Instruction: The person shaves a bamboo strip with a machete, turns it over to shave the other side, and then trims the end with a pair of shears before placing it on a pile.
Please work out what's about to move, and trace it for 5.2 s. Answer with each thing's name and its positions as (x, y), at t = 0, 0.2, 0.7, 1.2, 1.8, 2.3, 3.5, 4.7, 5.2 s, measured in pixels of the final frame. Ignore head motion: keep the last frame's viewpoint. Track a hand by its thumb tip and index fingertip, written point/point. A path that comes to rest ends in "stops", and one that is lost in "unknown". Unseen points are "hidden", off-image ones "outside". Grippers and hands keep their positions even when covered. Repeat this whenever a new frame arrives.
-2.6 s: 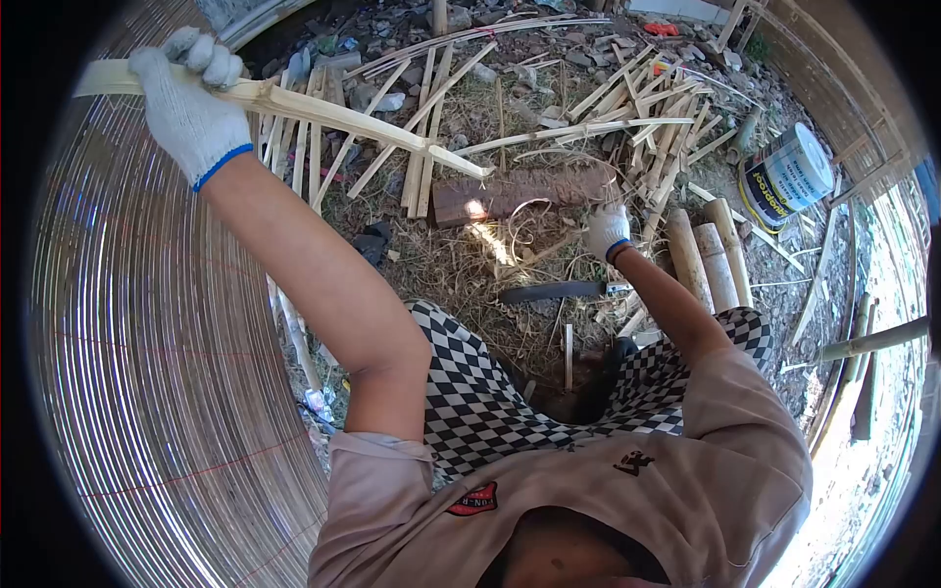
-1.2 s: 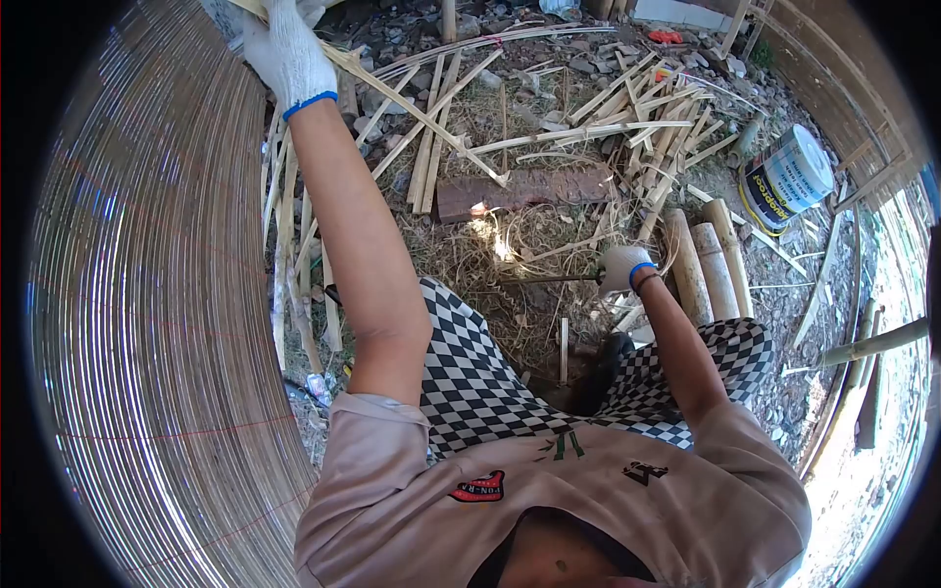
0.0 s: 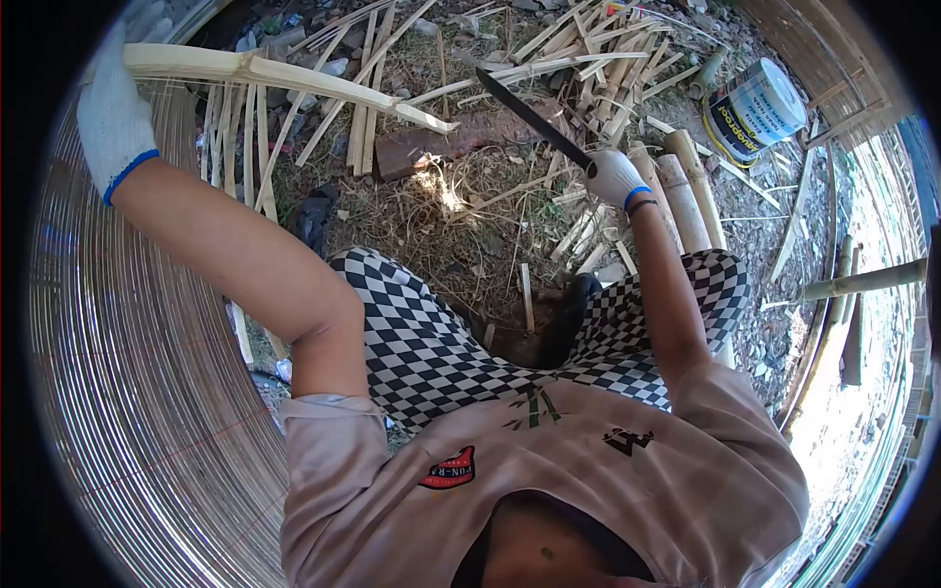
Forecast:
long pale bamboo strip with a knot: (287, 76) (280, 72) (290, 67) (292, 59) (252, 56) (259, 63) (227, 90) (224, 76) (234, 55)
dark-bladed machete: (551, 134) (506, 195) (510, 209) (514, 212) (510, 209) (546, 115) (536, 156) (429, 62) (300, 51)
right hand: (589, 175)/(589, 168) (553, 208)/(549, 201) (611, 113)/(594, 113) (564, 217)/(559, 203) (555, 207)/(556, 197) (605, 132)/(605, 123) (601, 176)/(588, 159) (443, 133)/(460, 126) (346, 104)/(361, 94)

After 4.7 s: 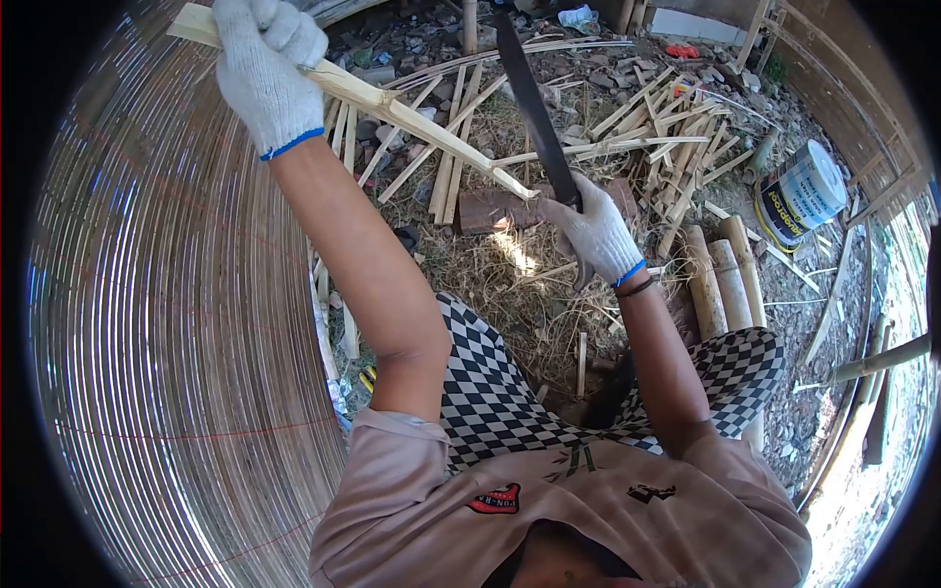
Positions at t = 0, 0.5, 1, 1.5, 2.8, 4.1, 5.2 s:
long pale bamboo strip with a knot: (385, 106) (408, 92) (425, 94) (427, 90) (425, 94) (410, 107) (421, 110)
dark-bladed machete: (544, 140) (430, 100) (441, 110) (483, 137) (479, 141) (465, 148) (530, 214)
left hand: outside/(264, 27) outside/(288, 20) outside/(304, 13) outside/(295, 1) outside/(289, 23) outside outside/(300, 9)
right hand: (547, 204)/(559, 200) (469, 161)/(482, 155) (477, 170)/(489, 161) (501, 182)/(510, 177) (502, 198)/(507, 188) (513, 196)/(512, 185) (531, 229)/(535, 228)

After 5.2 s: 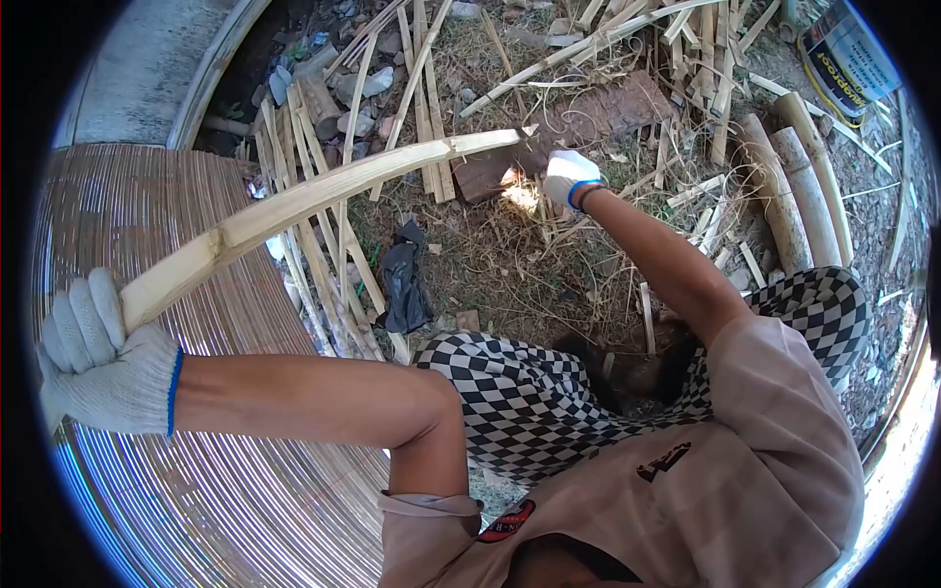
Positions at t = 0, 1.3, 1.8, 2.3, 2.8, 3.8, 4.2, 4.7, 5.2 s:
long pale bamboo strip with a knot: (265, 218) (234, 235) (182, 414) (191, 457) (204, 357) (251, 250) (259, 253) stops
dark-bladed machete: (538, 156) (554, 154) (389, 139) (290, 202) (373, 178) (413, 153) (400, 147) (430, 143) (394, 161)
right hand: (543, 176)/(549, 171) (563, 201)/(574, 202) (472, 212)/(471, 165) (379, 245)/(391, 197) (476, 238)/(467, 201) (468, 203)/(467, 181) (464, 202)/(464, 182) (485, 184)/(488, 174) (468, 203)/(464, 183)

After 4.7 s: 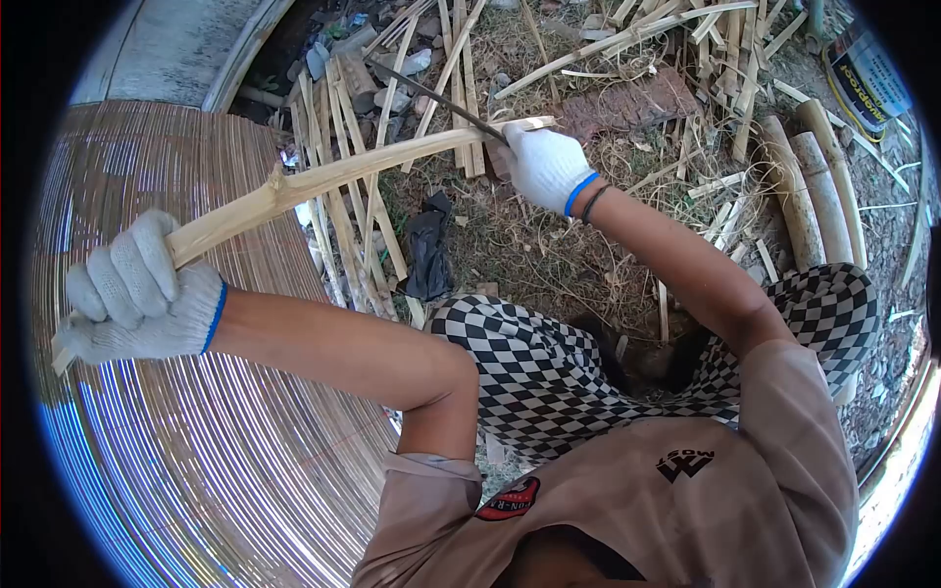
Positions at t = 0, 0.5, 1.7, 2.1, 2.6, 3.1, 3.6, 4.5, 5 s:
long pale bamboo strip with a knot: (298, 187) (298, 181) (293, 204) (295, 207) (293, 211) (304, 236) (306, 231) (235, 230) (184, 291)
dark-bladed machete: (463, 113) (429, 123) (478, 136) (505, 138) (559, 142) (564, 139) (525, 130) (451, 137) (329, 100)
right hand: (512, 155)/(516, 146) (496, 166)/(493, 149) (523, 174)/(533, 167) (554, 171)/(559, 168) (573, 157)/(582, 161) (583, 172)/(591, 174) (565, 163)/(571, 168) (510, 179)/(509, 158) (419, 166)/(442, 141)

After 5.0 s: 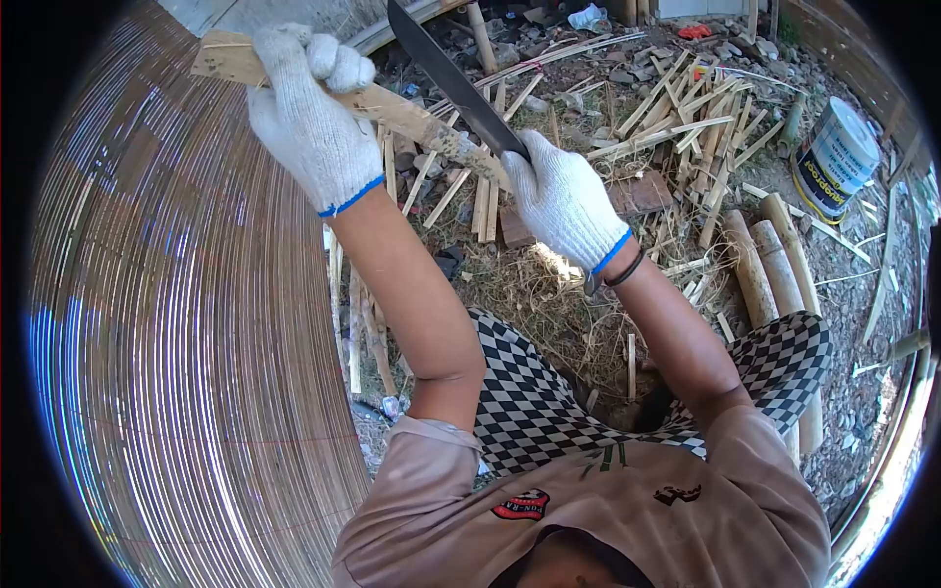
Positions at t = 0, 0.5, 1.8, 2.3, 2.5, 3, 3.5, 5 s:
long pale bamboo strip with a knot: (412, 121) (435, 128) (388, 163) (376, 175) (375, 181) (372, 182) (369, 182) (376, 200)
dark-bladed machete: (473, 107) (473, 125) (488, 169) (521, 182) (523, 184) (561, 203) (515, 187) (514, 196)
left hand: (274, 27)/(308, 41) (278, 27)/(321, 43) (205, 135)/(245, 135) (187, 143)/(223, 163) (184, 140)/(218, 168) (164, 133)/(214, 167) (155, 162)/(220, 174) (155, 199)/(214, 210)
right hand: (512, 159)/(522, 155) (503, 170)/(516, 169) (508, 209)/(514, 204) (533, 213)/(538, 210) (542, 218)/(546, 215) (566, 230)/(571, 232) (516, 214)/(526, 214) (535, 230)/(541, 229)

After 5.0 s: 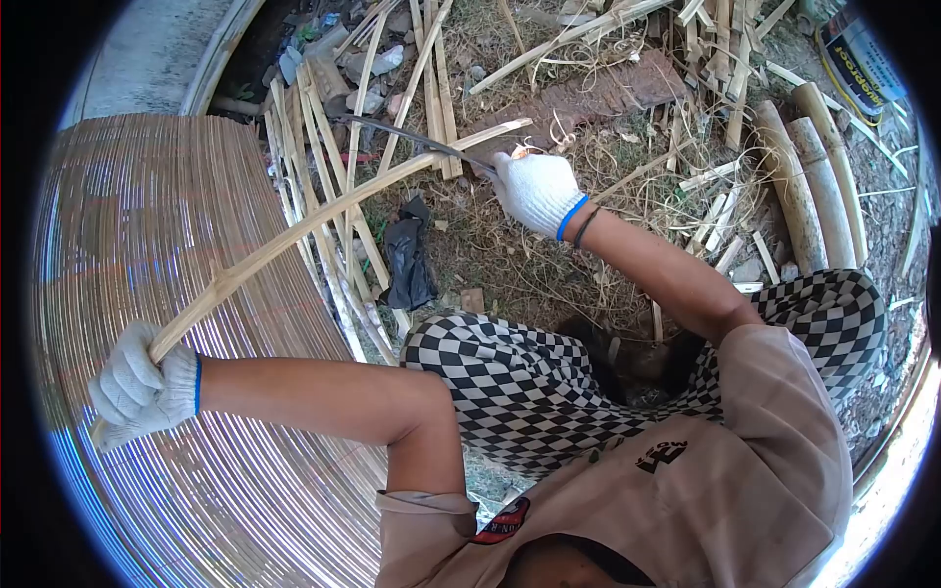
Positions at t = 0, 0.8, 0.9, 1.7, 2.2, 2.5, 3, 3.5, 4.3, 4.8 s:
long pale bamboo strip with a knot: (268, 251) (259, 254) (261, 256) (224, 269) (204, 315) (204, 311) (195, 319) (219, 271) (209, 317) (201, 309)
dark-bladed machete: (448, 150) (492, 128) (474, 140) (537, 154) (508, 151) (495, 163) (583, 179) (558, 204) (558, 204) (591, 184)
left hand: (101, 448)/(133, 428) (96, 439)/(128, 418) (96, 446)/(127, 425) (88, 392)/(97, 376) (82, 421)/(119, 422) (89, 436)/(123, 406) (90, 428)/(124, 400) (79, 418)/(121, 406) (85, 407)/(124, 409) (83, 402)/(120, 391)
right hand: (495, 179)/(505, 173) (526, 162)/(535, 164) (524, 167)/(533, 165) (553, 186)/(579, 194) (517, 181)/(523, 199) (505, 192)/(514, 191) (595, 193)/(600, 186) (393, 183)/(394, 162) (542, 162)/(538, 167) (599, 210)/(618, 193)

